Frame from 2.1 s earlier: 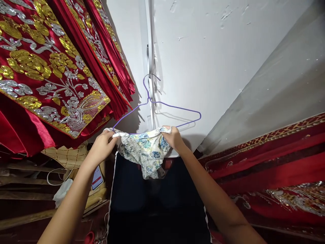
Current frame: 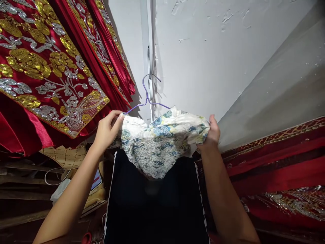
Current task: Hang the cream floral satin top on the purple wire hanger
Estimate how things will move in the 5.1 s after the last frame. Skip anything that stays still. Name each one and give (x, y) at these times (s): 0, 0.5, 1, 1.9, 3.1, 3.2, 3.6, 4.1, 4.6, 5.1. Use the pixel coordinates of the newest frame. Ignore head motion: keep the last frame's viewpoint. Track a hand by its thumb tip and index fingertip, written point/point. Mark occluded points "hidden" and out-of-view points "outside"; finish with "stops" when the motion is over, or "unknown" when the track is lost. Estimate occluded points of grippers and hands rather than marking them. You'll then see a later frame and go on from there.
cream floral satin top: (160, 141) (161, 175) (135, 176) (155, 140) (145, 141) (146, 143) (148, 141) (152, 137) (155, 141) (152, 135)
purple wire hanger: (151, 113) (135, 140) (135, 159) (153, 115) stops
left hand: (123, 118)/(123, 115) (137, 128)/(138, 132) (142, 147)/(140, 152) (143, 136)/(134, 131) (139, 150)/(138, 148) (140, 151)/(139, 150) (144, 153)/(142, 150) (157, 154)/(157, 155) (152, 127)/(151, 117) (116, 116)/(118, 118)
right hand: (208, 111)/(188, 114) (174, 132)/(161, 145) (170, 141)/(178, 143) (183, 125)/(178, 129) (153, 145)/(150, 153) (153, 144)/(151, 153) (155, 150)/(155, 158) (156, 127)/(155, 133) (160, 119)/(157, 126) (155, 138)/(154, 145)

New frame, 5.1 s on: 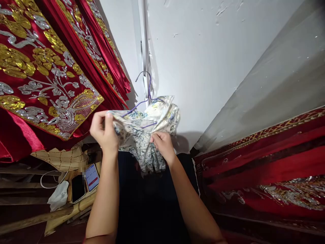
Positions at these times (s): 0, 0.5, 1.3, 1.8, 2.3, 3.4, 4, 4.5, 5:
cream floral satin top: (148, 134) (155, 133) (155, 165) (162, 151) (163, 147) (145, 148) (151, 143) (160, 142) (154, 139)
left hand: (110, 115)/(112, 117) (124, 145)/(125, 145) (154, 146)/(156, 148) (155, 169)/(153, 162) (146, 151)/(143, 156) (115, 140)/(113, 145) (121, 121)/(127, 117) (119, 116)/(119, 112) (117, 116)/(119, 118)
right hand: (152, 137)/(151, 144) (156, 147)/(154, 154) (154, 150)/(147, 154) (163, 132)/(161, 129) (173, 116)/(172, 116) (168, 130)/(176, 133) (182, 127)/(192, 111) (198, 121)/(197, 126) (195, 116)/(178, 125)

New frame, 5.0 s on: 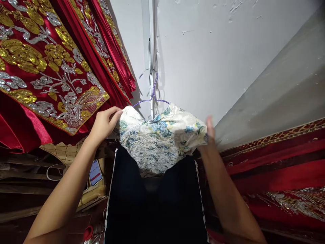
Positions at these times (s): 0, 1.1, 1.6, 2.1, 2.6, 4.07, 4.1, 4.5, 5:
cream floral satin top: (158, 138) (129, 183) (152, 138) (160, 138) (156, 138) (154, 141) stops
purple wire hanger: (153, 110) (130, 166) (141, 105) (155, 114) (155, 114) (150, 105) stops
left hand: (123, 113)/(124, 115) (111, 176)/(119, 168) (123, 112)/(122, 108) (152, 146)/(153, 132) (155, 151)/(155, 152) (157, 120)/(143, 119) (157, 120)/(143, 119) (154, 121)/(144, 122) (151, 127)/(139, 129)
right hand: (202, 117)/(183, 125) (162, 145)/(158, 136) (184, 102)/(180, 108) (209, 116)/(204, 116) (202, 119)/(193, 119) (166, 129)/(163, 120) (165, 125)/(163, 115) (157, 121)/(155, 120) (150, 119)/(148, 119)

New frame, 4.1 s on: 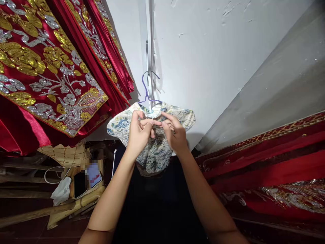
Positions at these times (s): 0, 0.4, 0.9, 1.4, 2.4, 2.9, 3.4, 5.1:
cream floral satin top: (154, 141) (154, 139) (153, 140) (154, 140) (164, 141) (146, 146) (146, 166) (168, 159)
purple wire hanger: (149, 106) (149, 106) (149, 106) (149, 106) (154, 115) (150, 111) stops
left hand: (156, 120)/(143, 120) (153, 122)/(144, 122) (150, 127)/(139, 130) (151, 125)/(140, 128) (134, 118)/(134, 113) (121, 127)/(123, 128) (136, 149)/(139, 151) (149, 178)/(142, 171)
right hand: (164, 125)/(161, 115) (156, 121)/(154, 121) (149, 120)/(147, 119) (151, 124)/(152, 128) (209, 136)/(203, 138) (175, 143)/(174, 145) (156, 146)/(150, 158) (182, 135)/(179, 132)

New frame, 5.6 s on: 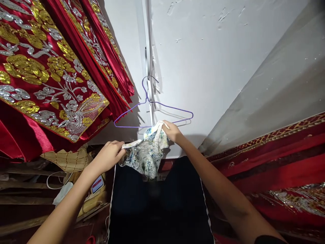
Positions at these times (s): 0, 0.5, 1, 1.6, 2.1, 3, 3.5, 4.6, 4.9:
cream floral satin top: (146, 152) (148, 147) (158, 147) (161, 146) (159, 140) (154, 204) (158, 149) (147, 142) (143, 143)
purple wire hanger: (151, 114) (153, 116) (156, 115) (150, 115) (147, 111) (146, 171) (158, 130) (151, 114) (151, 114)
left hand: (124, 148)/(122, 155) (120, 125)/(123, 125) (126, 122)/(130, 122) (119, 112)/(120, 112) (124, 118)/(125, 122) (163, 156)/(172, 159) (126, 130)/(132, 124) (133, 148)/(133, 144) (130, 149)/(128, 146)
right hand: (162, 124)/(160, 128) (169, 132)/(178, 135) (196, 127)/(201, 110) (197, 138)/(204, 143) (194, 118)/(182, 119) (155, 136)/(151, 125) (205, 124)/(205, 131) (157, 143)/(153, 152) (150, 149)/(151, 160)

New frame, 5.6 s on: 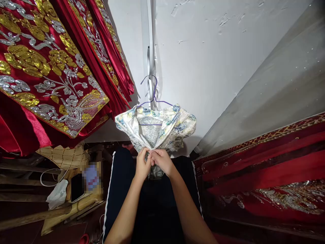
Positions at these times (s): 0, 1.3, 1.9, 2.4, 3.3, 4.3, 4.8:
cream floral satin top: (154, 134) (150, 133) (160, 143) (158, 161) (143, 153) (150, 149) (159, 146)
purple wire hanger: (153, 112) (153, 112) (153, 112) (153, 112) (153, 112) (158, 116) (156, 115)
left hand: (151, 155)/(152, 156) (104, 113)/(107, 118) (139, 145)/(140, 149) (157, 138)/(159, 143) unknown
right hand: (150, 153)/(149, 159) (151, 140)/(150, 147) (173, 148)/(173, 154) (162, 144)/(156, 149) (164, 133)/(168, 137) (173, 140)/(170, 136) (193, 136)/(191, 135)

